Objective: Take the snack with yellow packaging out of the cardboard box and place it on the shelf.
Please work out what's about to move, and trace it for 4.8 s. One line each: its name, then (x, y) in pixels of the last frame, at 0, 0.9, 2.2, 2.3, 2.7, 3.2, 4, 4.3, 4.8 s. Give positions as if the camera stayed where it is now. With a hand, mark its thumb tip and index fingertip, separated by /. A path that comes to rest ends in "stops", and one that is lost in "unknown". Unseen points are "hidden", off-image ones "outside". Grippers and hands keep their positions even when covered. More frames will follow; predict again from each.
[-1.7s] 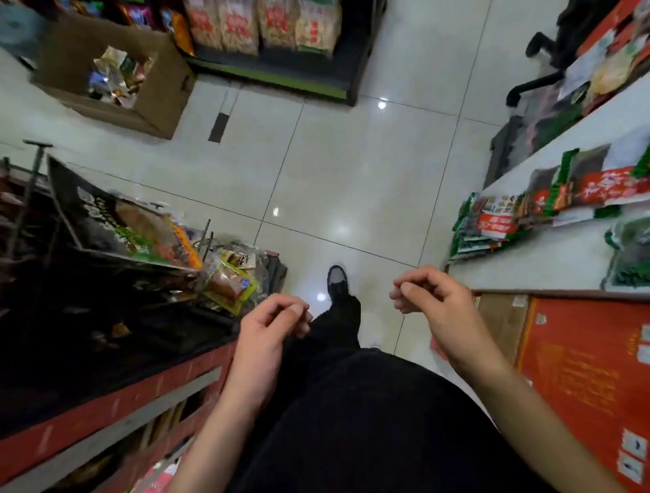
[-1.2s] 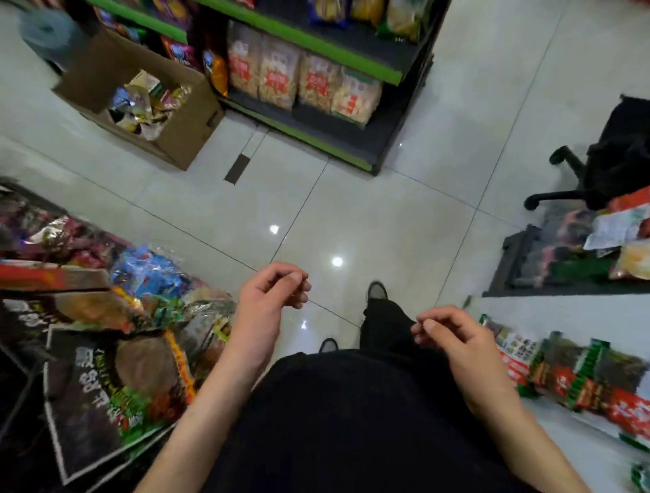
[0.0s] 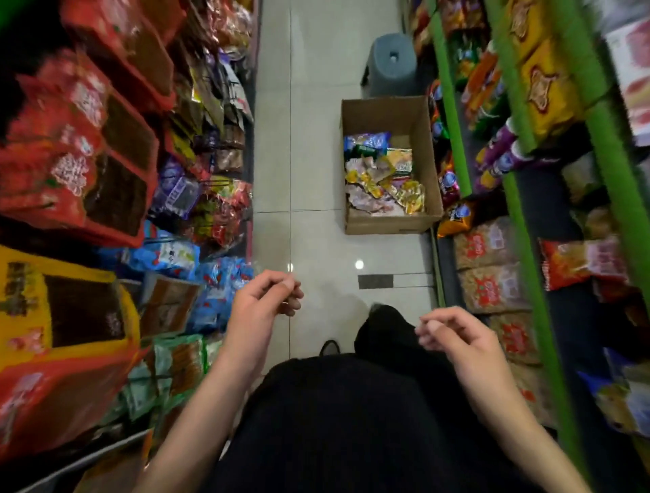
left hand: (289, 283)/(300, 289) (210, 17)/(215, 12) outside outside outside outside (385, 98)/(385, 93) (375, 139)/(374, 138) (386, 173)/(380, 182)
right hand: (428, 325)/(419, 323) (305, 15)/(297, 14) outside outside outside outside (364, 102)/(368, 98) (361, 146)/(362, 143) (367, 181)/(362, 191)

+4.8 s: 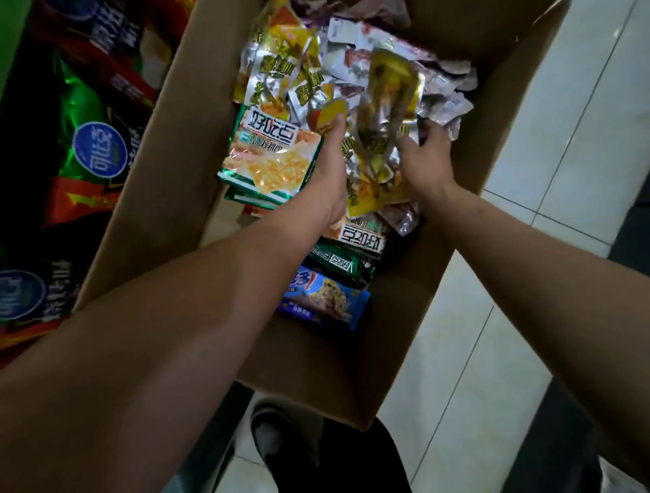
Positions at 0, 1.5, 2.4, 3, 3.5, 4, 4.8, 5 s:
yellow snack packet: (380, 137) (346, 269) hidden hidden hidden hidden hidden hidden
left hand: (345, 115)/(349, 135) (359, 229)/(354, 216) unknown
right hand: (401, 133)/(417, 125) (334, 249)/(344, 217) unknown

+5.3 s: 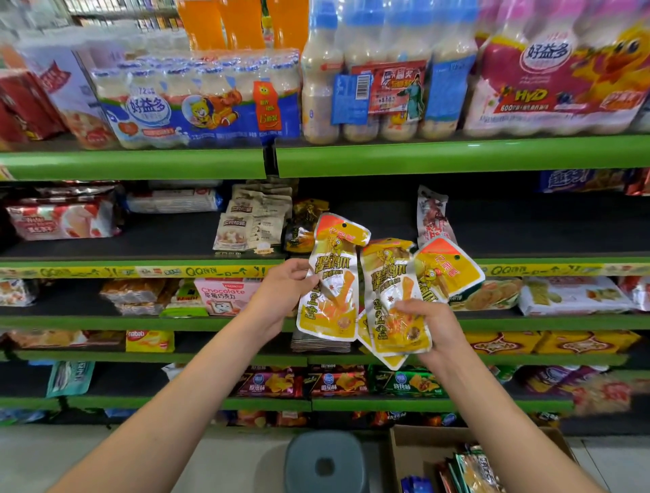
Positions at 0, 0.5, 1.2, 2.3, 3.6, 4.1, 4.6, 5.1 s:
yellow snack packet: (332, 280) (345, 218) (348, 223) (350, 207) hidden hidden hidden hidden
yellow snack packet: (439, 276) (454, 253) (455, 254) (449, 257) (391, 222) (381, 224) (375, 221) (383, 211)
yellow snack packet: (395, 298) (410, 273) (413, 273) (408, 276) (320, 233) (310, 238) (325, 236) (349, 239)
left hand: (320, 276)/(318, 268) (334, 213)/(329, 209) (349, 226)/(342, 208) (359, 222)/(355, 236) (300, 221)/(299, 216) (290, 225)/(285, 221) (306, 225)/(308, 221) (345, 231)/(336, 220)
right hand: (393, 309)/(386, 298) (407, 282)/(401, 271) (410, 283)/(402, 271) (406, 285)/(397, 275) (384, 211)/(405, 188) (385, 223)/(395, 208) (372, 218)/(365, 215) (360, 245)/(359, 253)

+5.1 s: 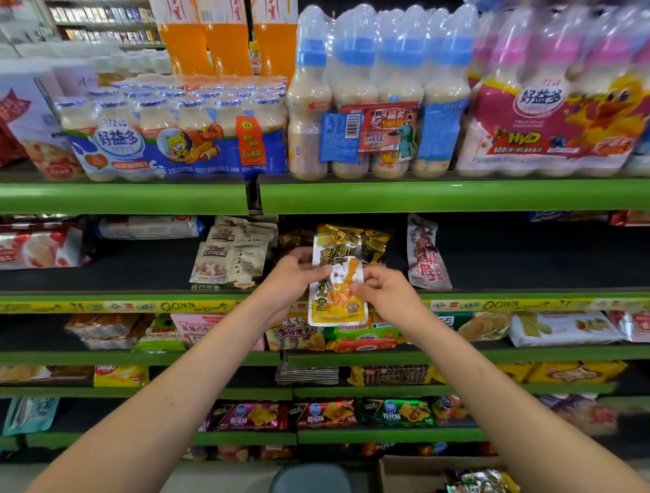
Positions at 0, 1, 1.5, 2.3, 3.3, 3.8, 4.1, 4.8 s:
yellow snack packet: (373, 246) (375, 256) (376, 260) (364, 253) stops
yellow snack packet: (337, 276) (383, 258) (417, 251) (403, 259) stops
pink and white snack packet: (427, 254) (469, 247) (470, 247) (469, 248) (439, 244) (443, 255) stops
left hand: (333, 265)/(324, 254) (378, 244)/(360, 234) (372, 248)/(372, 237) (374, 273)/(373, 254) (397, 278)/(397, 256) (402, 308)/(404, 298) (405, 381)/(408, 377) outside
right hand: (349, 282)/(348, 289) (440, 248)/(438, 241) (430, 254)/(427, 230) (424, 251)/(428, 239) (427, 270)/(432, 258) (424, 308)/(425, 287) (457, 389)/(456, 376) outside

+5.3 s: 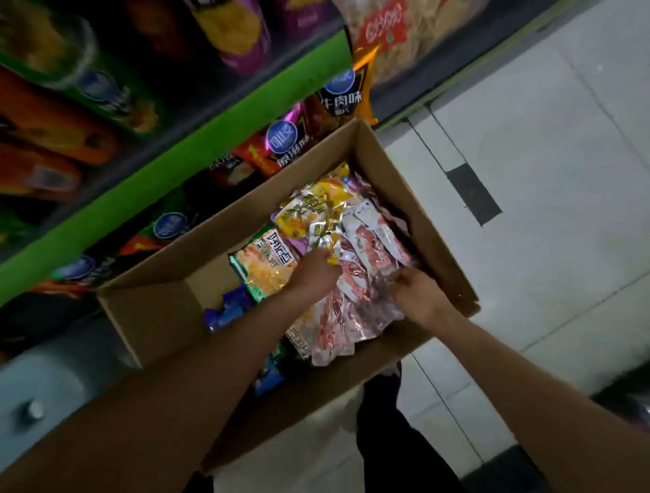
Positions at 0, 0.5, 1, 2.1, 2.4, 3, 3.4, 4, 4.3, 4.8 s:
yellow snack packet: (310, 203) (310, 203) (335, 191) (348, 220) (295, 246) hidden hidden hidden hidden hidden
yellow snack packet: hidden hidden (348, 251) (371, 253) (351, 297) hidden hidden hidden hidden hidden
left hand: (342, 265)/(331, 253) (338, 240)/(325, 221) (330, 209)/(322, 174) (343, 204)/(344, 215) (291, 209)/(298, 213) unknown
right hand: (389, 280)/(385, 285) (356, 263)/(359, 249) (345, 230)/(340, 235) (374, 222)/(359, 228) (346, 241)/(340, 242) unknown

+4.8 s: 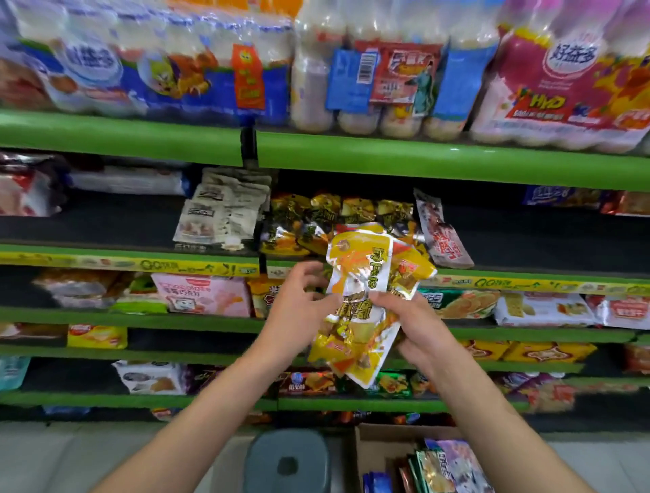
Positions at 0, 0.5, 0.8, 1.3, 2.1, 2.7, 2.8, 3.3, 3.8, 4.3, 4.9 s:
yellow snack packet: (353, 290) (310, 293) (320, 313) (308, 265) (293, 222) (314, 225) (314, 225) (311, 216) hidden hidden hidden
yellow snack packet: (386, 315) (362, 317) (341, 352) (342, 311) (370, 285) (386, 287) (383, 287) (372, 281) (331, 242) (326, 250) (325, 247)
yellow snack packet: hidden hidden hidden hidden (353, 230) (373, 233) (371, 235) (363, 225) (389, 257) (390, 257) (384, 256)
left hand: (343, 295)/(327, 265) (291, 269)/(310, 276) (328, 272)/(339, 271) (308, 280)/(311, 279) (280, 230)/(284, 224) (292, 231)/(284, 223) (288, 227)/(282, 215) (357, 256)/(338, 272) (316, 248)/(302, 245) (305, 273)/(296, 267) (306, 274)/(298, 267)
right hand: (363, 295)/(360, 281) (369, 241)/(343, 265) (325, 298)/(318, 286) (327, 274)/(323, 265) (368, 257)/(364, 251) (387, 261)/(379, 255) (384, 261)/(377, 257) (376, 255)/(369, 250) (381, 270)/(391, 236) (380, 290)/(391, 255) (376, 290)/(383, 255)

